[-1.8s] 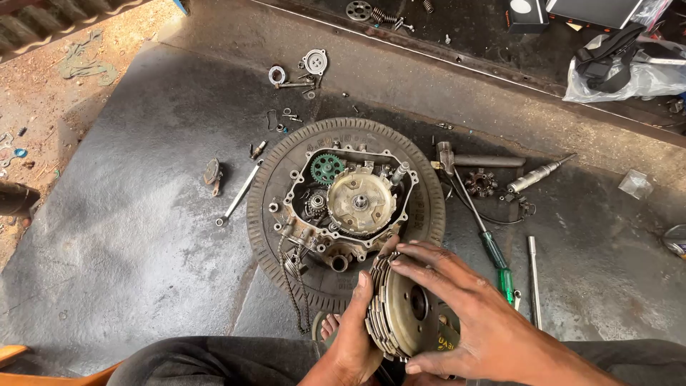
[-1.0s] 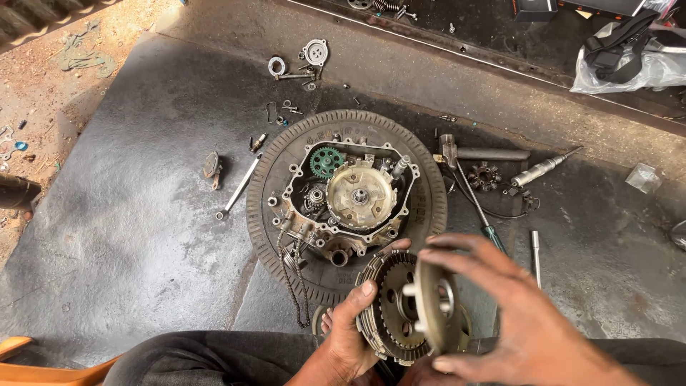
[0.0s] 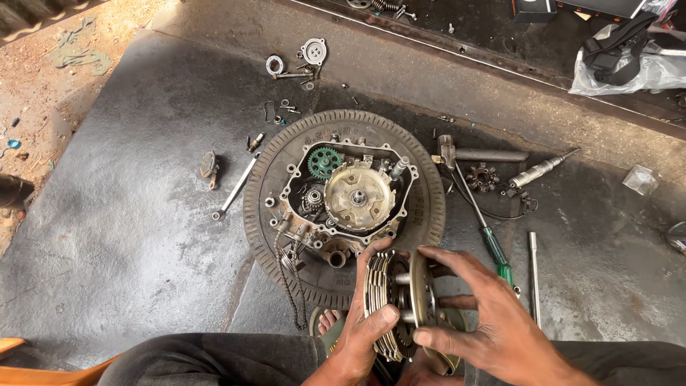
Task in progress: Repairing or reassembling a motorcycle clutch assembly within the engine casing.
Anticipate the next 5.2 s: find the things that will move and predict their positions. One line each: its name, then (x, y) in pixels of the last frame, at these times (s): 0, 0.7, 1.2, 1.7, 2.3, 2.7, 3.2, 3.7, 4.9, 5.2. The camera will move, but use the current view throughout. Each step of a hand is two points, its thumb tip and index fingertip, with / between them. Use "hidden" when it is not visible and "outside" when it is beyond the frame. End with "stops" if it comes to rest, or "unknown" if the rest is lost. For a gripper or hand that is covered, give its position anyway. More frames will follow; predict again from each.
clutch hub with plate stack: (383, 302) (385, 301) (392, 306) (394, 305) (401, 295) (415, 284) (423, 276) (472, 286) (461, 265) (461, 265)
left hand: (391, 310)/(386, 239) (393, 312)/(384, 239) (405, 317)/(388, 240) (389, 302)/(388, 240) (389, 280)/(374, 254) (386, 275)/(371, 266) (391, 288)/(381, 264) (403, 289)/(398, 267) (353, 291)/(363, 287) (305, 262)/(317, 252)
right hand: (416, 338)/(419, 252) (420, 319)/(417, 257) (413, 318)/(414, 260) (411, 332)/(409, 268) (406, 347)/(404, 300) (442, 286)/(450, 251) (441, 276)/(449, 243) (479, 288)/(487, 267) (456, 177)/(453, 170) (430, 197)/(409, 177)

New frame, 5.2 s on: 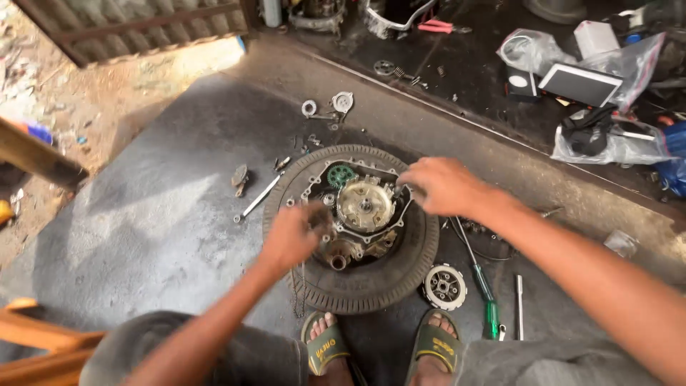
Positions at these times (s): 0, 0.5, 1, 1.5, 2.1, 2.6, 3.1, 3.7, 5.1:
geared clutch basket: (366, 204) (366, 204) (364, 209) (364, 204) (383, 148) (391, 173) (405, 275) (445, 300) (452, 295)
left hand: (315, 224)/(325, 220) (333, 218)/(344, 177) (345, 229)/(349, 163) (348, 223)/(351, 156) (371, 103)/(364, 108) (386, 179)/(367, 154) (397, 276)/(384, 274) (353, 211)/(369, 185) (375, 185)/(376, 189)
right hand: (417, 194)/(404, 178) (395, 235)/(361, 171) (391, 229)/(359, 166) (391, 224)/(362, 172) (412, 138)/(390, 124) (422, 135)/(396, 160) (430, 292)/(412, 270) (467, 303)/(457, 290) (477, 298)/(462, 284)

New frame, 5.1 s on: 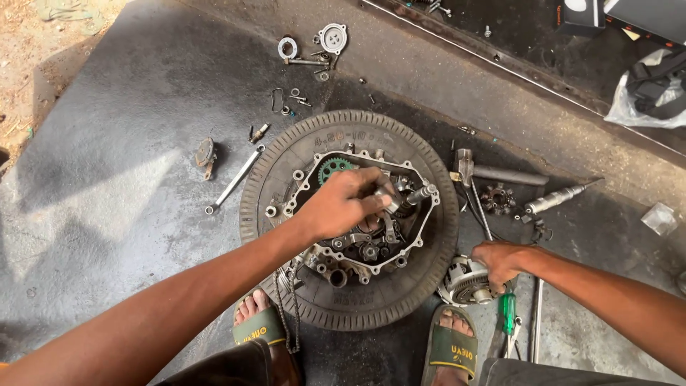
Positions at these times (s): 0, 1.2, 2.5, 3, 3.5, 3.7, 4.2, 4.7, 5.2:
left hand: (389, 200)/(389, 201) (384, 367)/(375, 355) (371, 358)/(372, 338) (359, 332)/(380, 317) (359, 251)/(360, 174) (359, 250)/(359, 172) (356, 248)/(352, 176) (356, 250)/(353, 183) (350, 228)/(355, 185)
right hand: (502, 293)/(483, 272) (487, 299)/(470, 263) (484, 265)/(460, 248) (478, 273)/(465, 263) (478, 257)/(465, 255) (443, 208)/(440, 190) (437, 187)/(426, 162) (443, 251)/(384, 232) (418, 255)/(386, 234)

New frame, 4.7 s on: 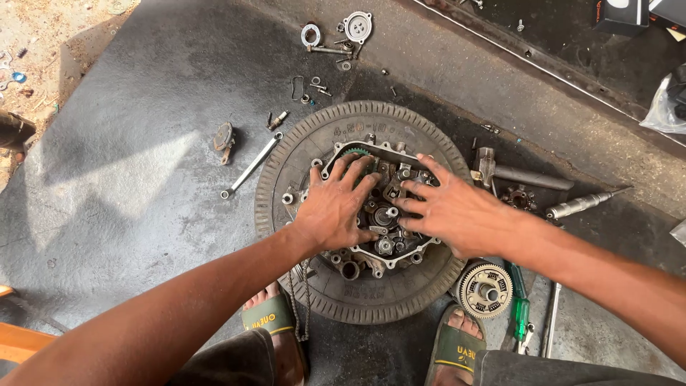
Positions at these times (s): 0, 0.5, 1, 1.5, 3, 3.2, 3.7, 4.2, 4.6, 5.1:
left hand: (371, 241)/(373, 173) (367, 218)/(375, 175) (368, 215)/(374, 176) (367, 214)/(375, 175) (369, 207)/(371, 190) (371, 221)/(387, 209) (366, 215)/(392, 205) (360, 220)/(383, 206) (360, 228)/(373, 218) (360, 228)/(391, 211)
right hand: (461, 250)/(401, 225) (432, 251)/(402, 228) (432, 246)/(413, 235) (435, 249)/(416, 238) (415, 214)/(397, 195) (414, 201)/(408, 192) (406, 197)/(401, 191) (400, 176)/(351, 152) (399, 194)/(339, 191) (404, 213)/(325, 178)

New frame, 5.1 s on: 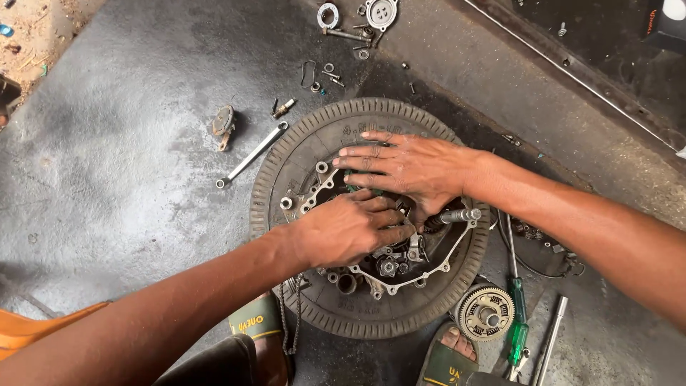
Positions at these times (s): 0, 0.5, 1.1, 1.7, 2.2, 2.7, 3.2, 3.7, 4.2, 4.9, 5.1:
left hand: (376, 241)/(412, 227) (389, 235)/(401, 227) (397, 236)/(406, 224) (395, 237)/(399, 227) (398, 241)/(407, 228) (402, 233)/(404, 222) (393, 236)/(405, 225) (398, 232)/(390, 223) (399, 231)/(400, 219) (393, 238)/(404, 229) (391, 238)/(398, 229)
right hand: (425, 228)/(343, 182) (411, 221)/(336, 182) (423, 220)/(344, 191) (424, 223)/(343, 191) (425, 218)/(346, 191) (423, 224)/(344, 191) (420, 219)/(344, 190) (422, 225)/(343, 191) (420, 221)/(344, 191) (422, 218)/(345, 184) (421, 213)/(348, 182)

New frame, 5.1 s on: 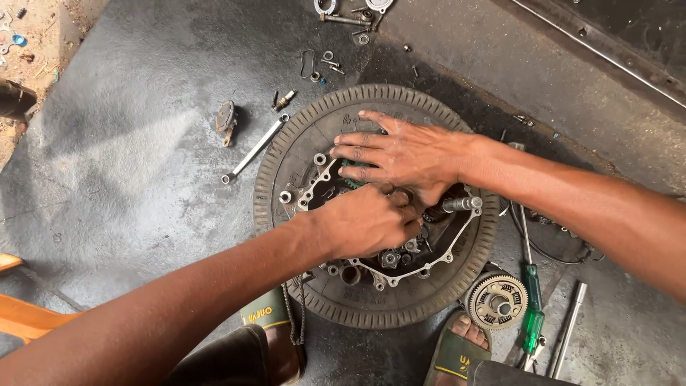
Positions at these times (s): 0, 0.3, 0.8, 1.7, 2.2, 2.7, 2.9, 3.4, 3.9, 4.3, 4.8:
open engine casing with green gear: (377, 211) (377, 211) (377, 211) (377, 211) (377, 211) (377, 211) (383, 214) (391, 198) (392, 197) (389, 188) (387, 187)
left hand: (391, 231)/(398, 221) (393, 228)/(404, 216) (397, 230)/(415, 217) (377, 228)/(397, 221) (391, 232)/(396, 218) (393, 212)/(416, 204) (387, 199)/(406, 160) (382, 149)/(377, 116) (354, 138)/(348, 119) (341, 152)/(330, 135) (337, 165)/(328, 152)
right hand: (423, 202)/(343, 173) (416, 205)/(336, 171) (425, 224)/(336, 171) (415, 301)/(427, 233) (369, 291)/(435, 212) (371, 262)/(440, 213) (371, 264)/(423, 227) (442, 223)/(481, 217) (439, 219)/(462, 190) (451, 196)/(461, 160) (449, 181)/(451, 155)

